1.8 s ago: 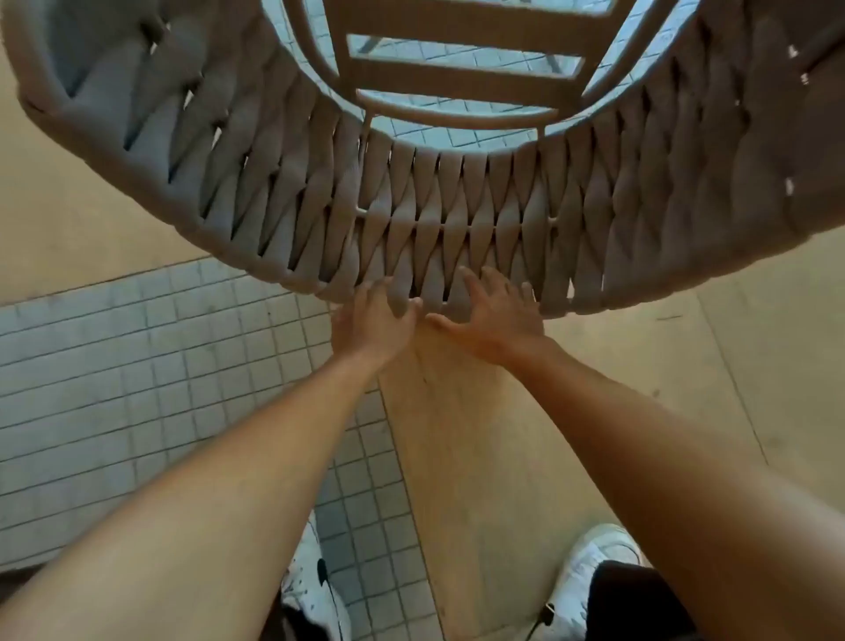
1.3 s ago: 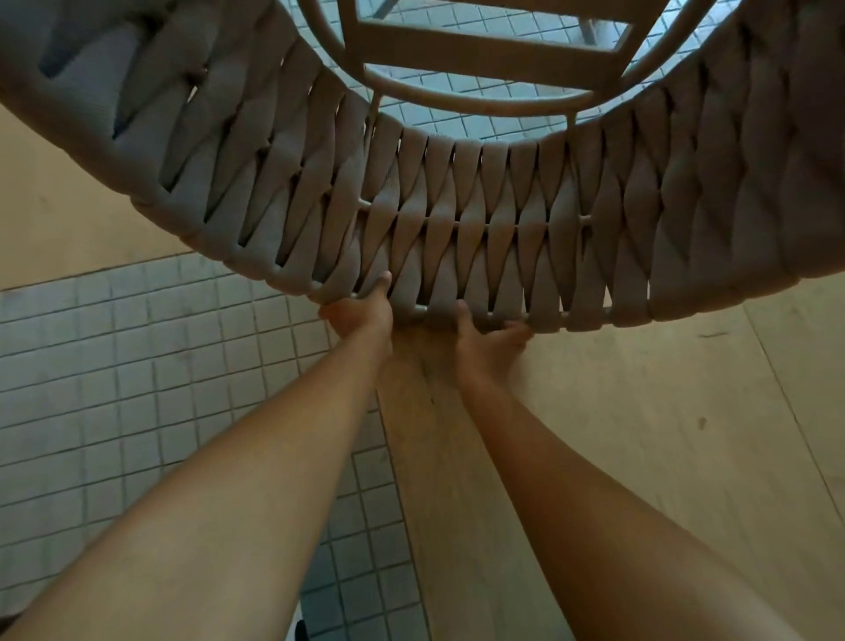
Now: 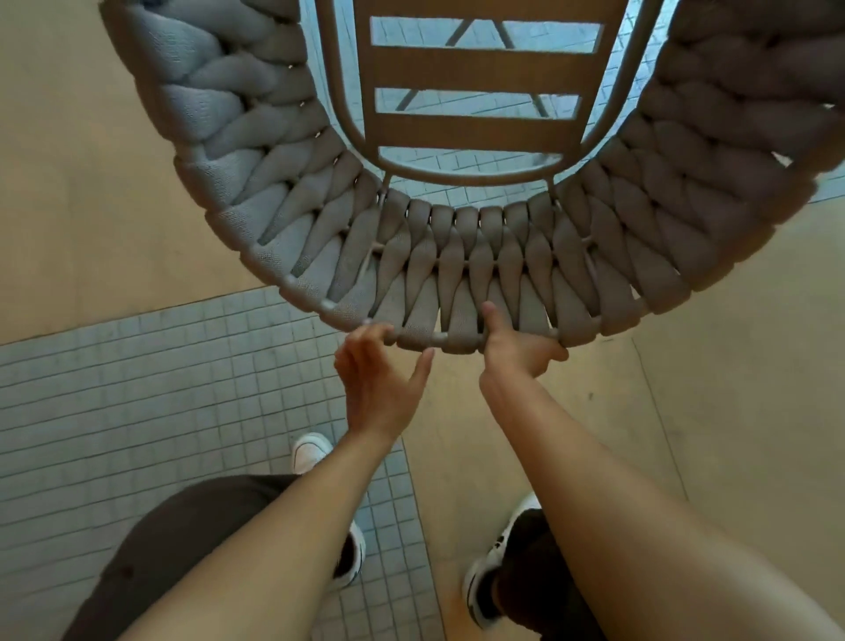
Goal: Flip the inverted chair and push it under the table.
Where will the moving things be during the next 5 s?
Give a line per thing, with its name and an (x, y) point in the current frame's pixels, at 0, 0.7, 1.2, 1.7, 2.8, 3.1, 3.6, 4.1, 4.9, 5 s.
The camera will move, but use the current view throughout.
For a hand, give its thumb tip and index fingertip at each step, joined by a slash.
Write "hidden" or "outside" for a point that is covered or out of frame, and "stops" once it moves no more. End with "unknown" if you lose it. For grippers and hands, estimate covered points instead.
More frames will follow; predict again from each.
woven chair with slatted metal seat: (475, 145) (480, 10) outside outside outside outside outside outside outside outside
left hand: (434, 357)/(388, 329) (367, 247)/(416, 209) (340, 151)/(386, 143) outside outside outside outside outside outside outside
right hand: (487, 300)/(539, 337) (472, 240)/(567, 275) (420, 189)/(455, 145) outside outside outside outside outside outside outside

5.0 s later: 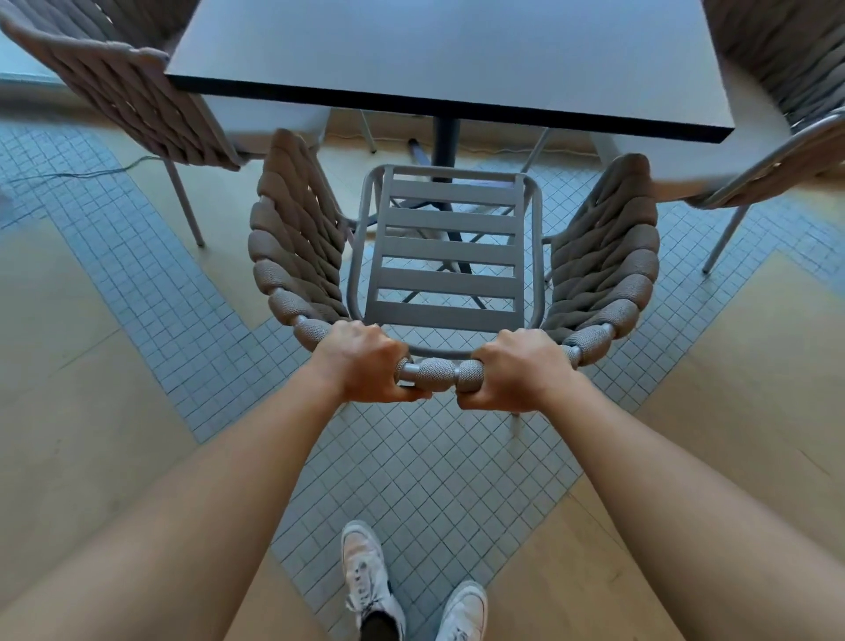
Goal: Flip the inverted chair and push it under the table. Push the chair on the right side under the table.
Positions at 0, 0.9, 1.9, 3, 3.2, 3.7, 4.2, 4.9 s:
woven chair with slatted metal seat: (446, 271) (451, 239) stops
left hand: (433, 393)/(397, 357) (375, 293)/(315, 271) (404, 306)/(392, 271) (488, 341)/(467, 298) (568, 316)/(538, 270) outside outside outside
right hand: (458, 392)/(485, 376) (509, 312)/(592, 296) (482, 318)/(513, 279) (513, 341)/(549, 285) (596, 321)/(640, 259) outside outside outside

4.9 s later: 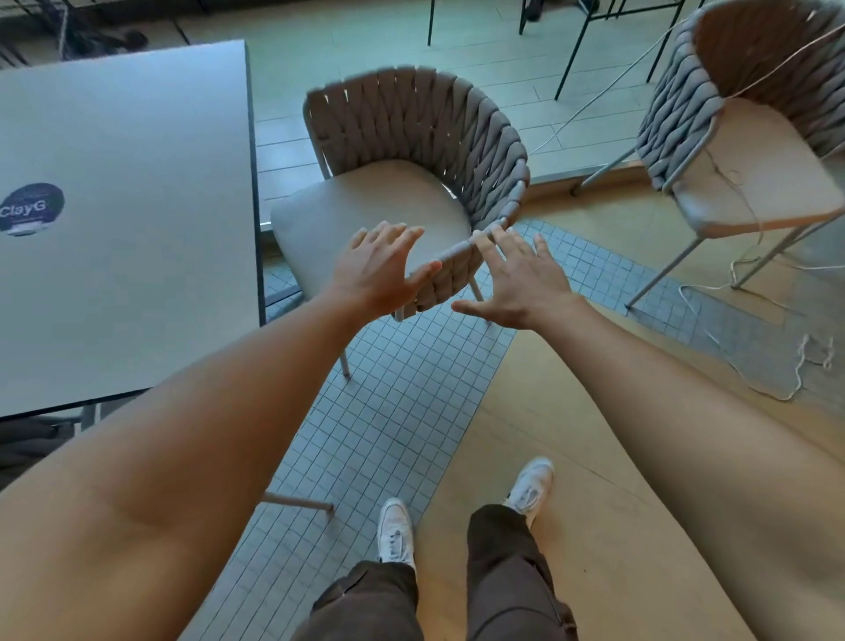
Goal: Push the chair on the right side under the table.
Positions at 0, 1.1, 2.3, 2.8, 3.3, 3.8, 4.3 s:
woven chair with grey cushion: (403, 198) (403, 198) (405, 198) (378, 201) (370, 204) (369, 206) (360, 205)
left hand: (434, 263)/(416, 226) (509, 187)/(482, 179) (520, 205)/(499, 209) (476, 231)/(456, 233) (476, 234)/(452, 230) (487, 196)/(465, 215) (475, 201)/(453, 220)
right hand: (452, 299)/(481, 225) (522, 203)/(510, 140) (521, 189)/(509, 183) (482, 221)/(472, 209) (480, 228)/(465, 219) (482, 175)/(464, 175) (472, 180)/(454, 178)

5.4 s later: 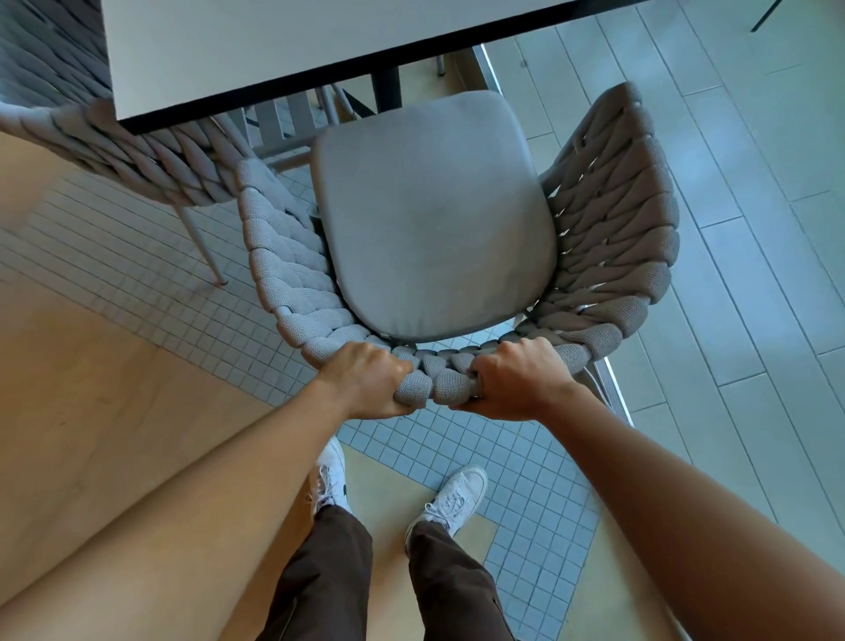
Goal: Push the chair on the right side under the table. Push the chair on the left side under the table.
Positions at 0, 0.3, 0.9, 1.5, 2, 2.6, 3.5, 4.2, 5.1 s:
left hand: (419, 401)/(402, 370) (439, 395)/(420, 364) (474, 400)/(458, 359) (468, 392)/(455, 362) (391, 352)/(380, 316) (61, 277)/(63, 232) outside outside outside
right hand: (446, 401)/(486, 375) (468, 400)/(502, 365) (487, 389)/(494, 353) (496, 386)/(504, 368) (408, 361)/(429, 310) (77, 275)/(142, 195) outside outside outside

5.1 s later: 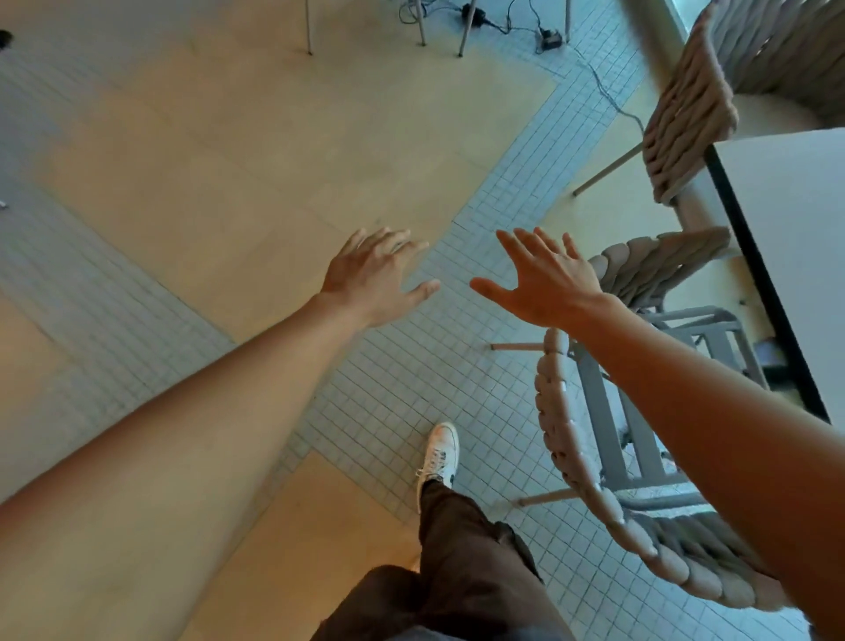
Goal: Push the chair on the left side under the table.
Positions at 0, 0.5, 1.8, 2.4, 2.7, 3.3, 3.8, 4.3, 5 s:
woven chair with grey cushion: (746, 106) (746, 106) (746, 106) (746, 106) (746, 106) (746, 106) (784, 90) (784, 98) (774, 104)
left hand: (436, 282)/(421, 240) (476, 152)/(472, 122) outside outside outside outside (719, 1)/(748, 15) (733, 4)/(731, 19) (720, 8)/(720, 23)
right hand: (474, 282)/(502, 226) (505, 155)/(543, 125) outside outside outside outside/(748, 6) (711, 2)/(734, 25) (700, 17)/(706, 23) (706, 10)/(702, 33)

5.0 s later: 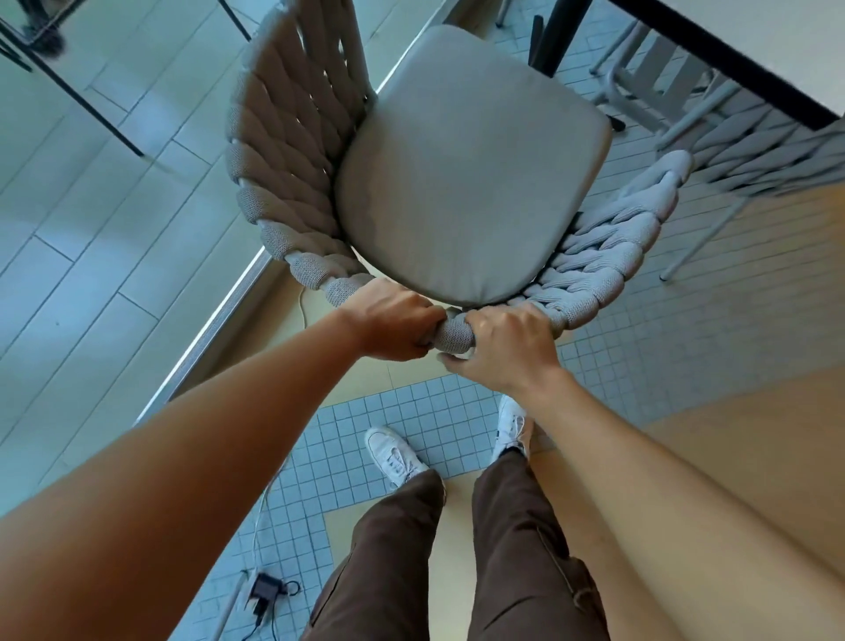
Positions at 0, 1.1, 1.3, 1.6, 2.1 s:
woven chair with grey cushion: (449, 178) (466, 151) (469, 150) (469, 149) (468, 141)
left hand: (427, 336)/(430, 320) (431, 291)/(422, 259) (466, 317)/(463, 264) (482, 301)/(458, 269) (479, 289)/(460, 257)
right hand: (444, 352)/(476, 325) (443, 299)/(471, 280) (472, 305)/(503, 283) (497, 310)/(539, 282) (498, 292)/(531, 267)

